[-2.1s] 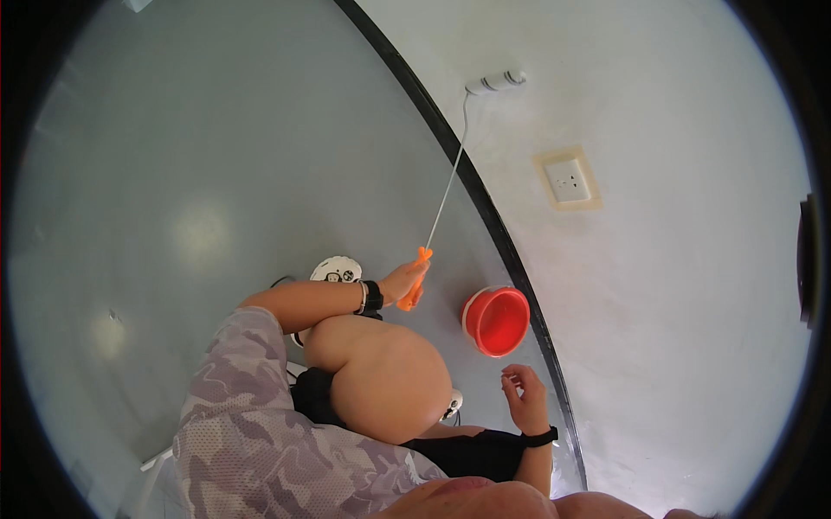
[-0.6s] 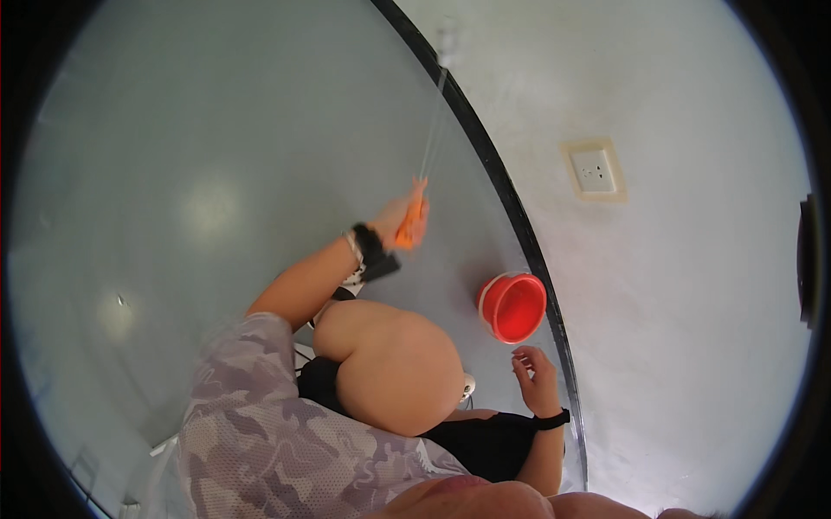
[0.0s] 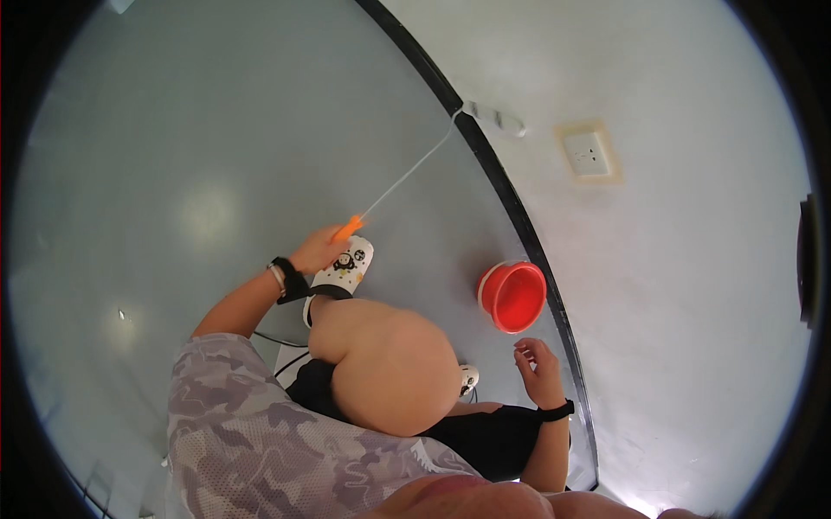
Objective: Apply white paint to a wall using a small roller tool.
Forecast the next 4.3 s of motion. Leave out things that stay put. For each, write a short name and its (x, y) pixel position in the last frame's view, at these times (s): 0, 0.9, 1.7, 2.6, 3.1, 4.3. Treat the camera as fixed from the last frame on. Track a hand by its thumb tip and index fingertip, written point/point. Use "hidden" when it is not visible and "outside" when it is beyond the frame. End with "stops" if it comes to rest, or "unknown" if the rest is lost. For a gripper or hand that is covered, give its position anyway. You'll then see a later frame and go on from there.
small paint roller with orange handle: (410, 173) (392, 143) (383, 106) (402, 141) (407, 150) (606, 275)
left hand: (351, 237)/(351, 238) (328, 196)/(318, 198) (310, 159)/(298, 164) (337, 202)/(326, 207) (317, 238)/(322, 219) (539, 276)/(529, 242)
right hand: (519, 352)/(520, 343) (517, 354)/(519, 345) (518, 354)/(519, 345) (519, 356)/(521, 347) (522, 361)/(526, 351) (484, 364)/(483, 356)

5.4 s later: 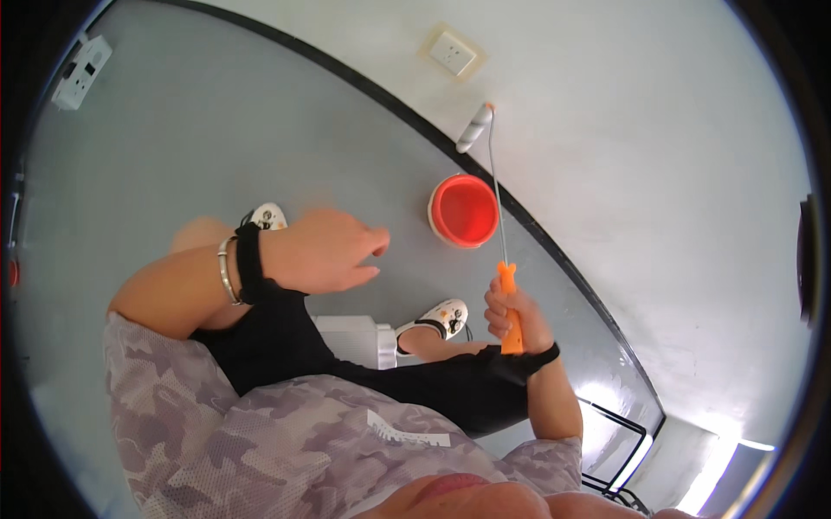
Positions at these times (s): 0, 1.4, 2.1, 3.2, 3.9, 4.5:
small paint roller with orange handle: (501, 223) (403, 109) (465, 145) (473, 89) (308, 27) (407, 81)
left hand: (371, 262)/(373, 246) (380, 264)/(381, 254) (367, 305)/(363, 284) (366, 290)/(359, 282) (352, 271)/(355, 257) (377, 258)/(381, 247)
right hand: (502, 289)/(498, 286) (441, 147)/(454, 167) (501, 205)/(508, 213) (518, 161)/(523, 172) (327, 51)/(344, 67) (441, 122)/(457, 129)

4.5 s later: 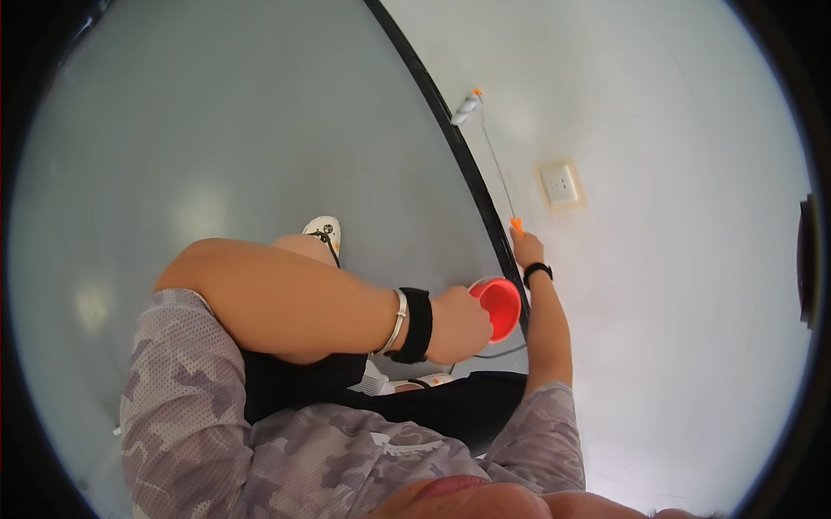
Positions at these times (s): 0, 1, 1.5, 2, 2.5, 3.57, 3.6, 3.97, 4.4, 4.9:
small paint roller with orange handle: (501, 175) (567, 375) (533, 244) (547, 419) (542, 443) (572, 363) (568, 355) (580, 337) (575, 318) (605, 318)
left hand: (457, 340)/(462, 331) (423, 350)/(436, 341) (429, 317)/(443, 308) (424, 327)/(442, 320) (413, 309)/(429, 302) (407, 346)/(424, 339) (408, 348)/(426, 341) (425, 352)/(435, 341) (438, 354)/(447, 345) (441, 357)/(445, 345)
right hand: (512, 227)/(518, 236) (562, 431)/(563, 437) (547, 298)/(553, 309) (527, 459)/(518, 470) (525, 445)/(524, 451) (552, 412)/(552, 420) (553, 397)/(553, 406) (590, 395)/(586, 394) (595, 353)/(588, 350) (629, 388)/(618, 382)

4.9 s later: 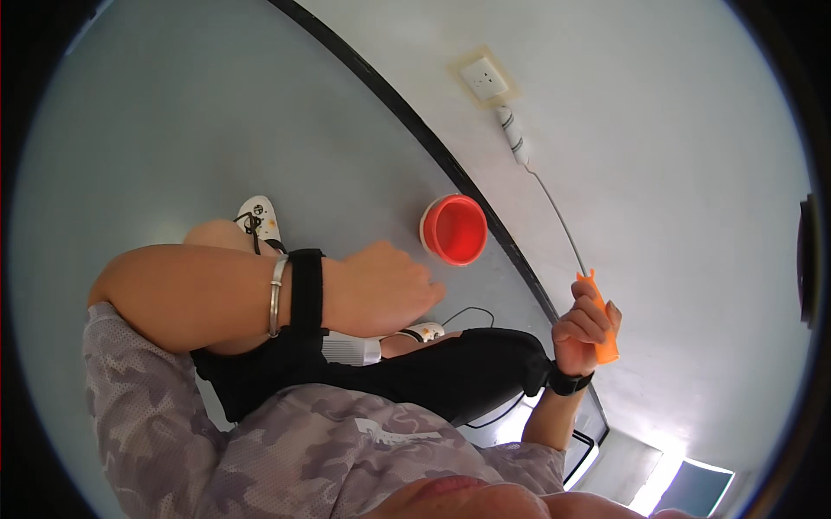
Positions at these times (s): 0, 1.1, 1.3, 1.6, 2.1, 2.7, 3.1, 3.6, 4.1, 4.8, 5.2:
small paint roller with orange handle: (564, 226) (541, 213) (573, 245) (574, 269) (532, 257) (482, 235) (467, 231) (399, 153) (314, 75) (318, 27) outside
left hand: (405, 306)/(406, 294) (407, 262)/(409, 250) (399, 258)/(401, 247) (393, 254)/(398, 243) (421, 260)/(414, 242) (485, 294)/(464, 307) (491, 289)/(477, 301) (423, 179)/(417, 183) (335, 126)/(318, 129) (309, 99)/(302, 94) (313, 78)/(307, 72)
right hand: (608, 293)/(594, 288) (560, 239)/(553, 240) (602, 302)/(590, 295) (586, 349)/(570, 331) (544, 324)/(522, 311) (517, 342)/(486, 326) (515, 326)/(477, 321) (455, 294)/(447, 295) (433, 296)/(430, 295) (424, 289)/(422, 288) (424, 292)/(423, 290)

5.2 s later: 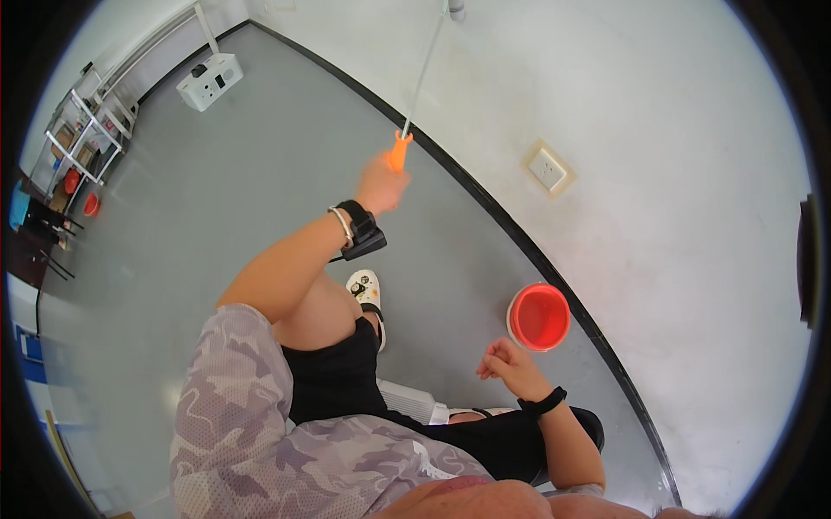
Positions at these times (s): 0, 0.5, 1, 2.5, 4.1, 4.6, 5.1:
small paint roller with orange handle: (417, 91) (421, 108) (415, 141) (424, 102) (439, 114) (431, 131) (445, 153)
left hand: (404, 173)/(400, 169) (404, 181)/(400, 179) (407, 192)/(402, 191) (416, 182)/(415, 173) (417, 191)/(415, 181) (421, 209)/(417, 201) (419, 228)/(417, 218)
right hand: (487, 355)/(487, 355) (484, 358)/(485, 358) (481, 362)/(482, 361) (482, 372)/(485, 369) stops

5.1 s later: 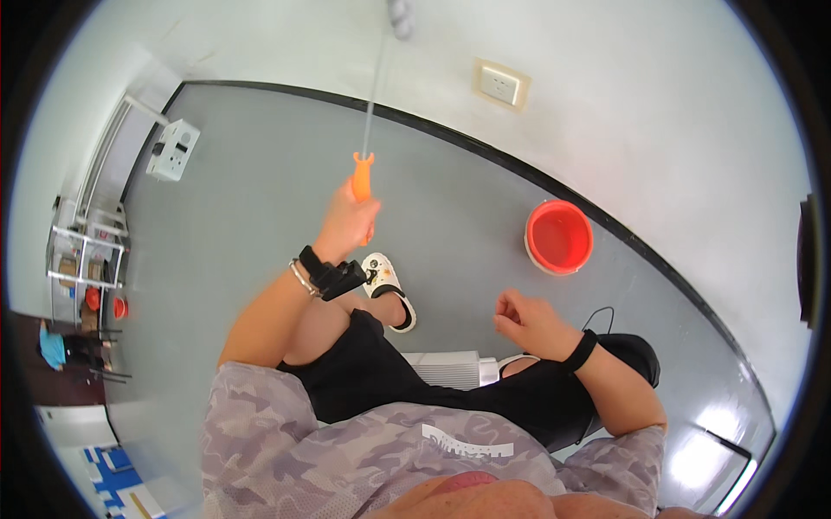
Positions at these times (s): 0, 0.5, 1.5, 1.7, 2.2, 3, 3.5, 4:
small paint roller with orange handle: (369, 117) (396, 131) (446, 177) (399, 142) (549, 223) (538, 180) (550, 184) (531, 172)
left hand: (377, 199)/(373, 190) (387, 228)/(382, 215) (436, 211)/(427, 207) (413, 168)/(402, 169) (521, 255)/(516, 250) (446, 190)/(449, 182) (462, 193)/(465, 178) (454, 166)/(439, 154)
right hand: (499, 317)/(504, 309) (492, 313)/(496, 307) (508, 314)/(513, 306) (502, 317)/(507, 310) (520, 301)/(523, 297) (522, 299)/(525, 296) (520, 302)/(523, 298) (520, 310)/(522, 302)

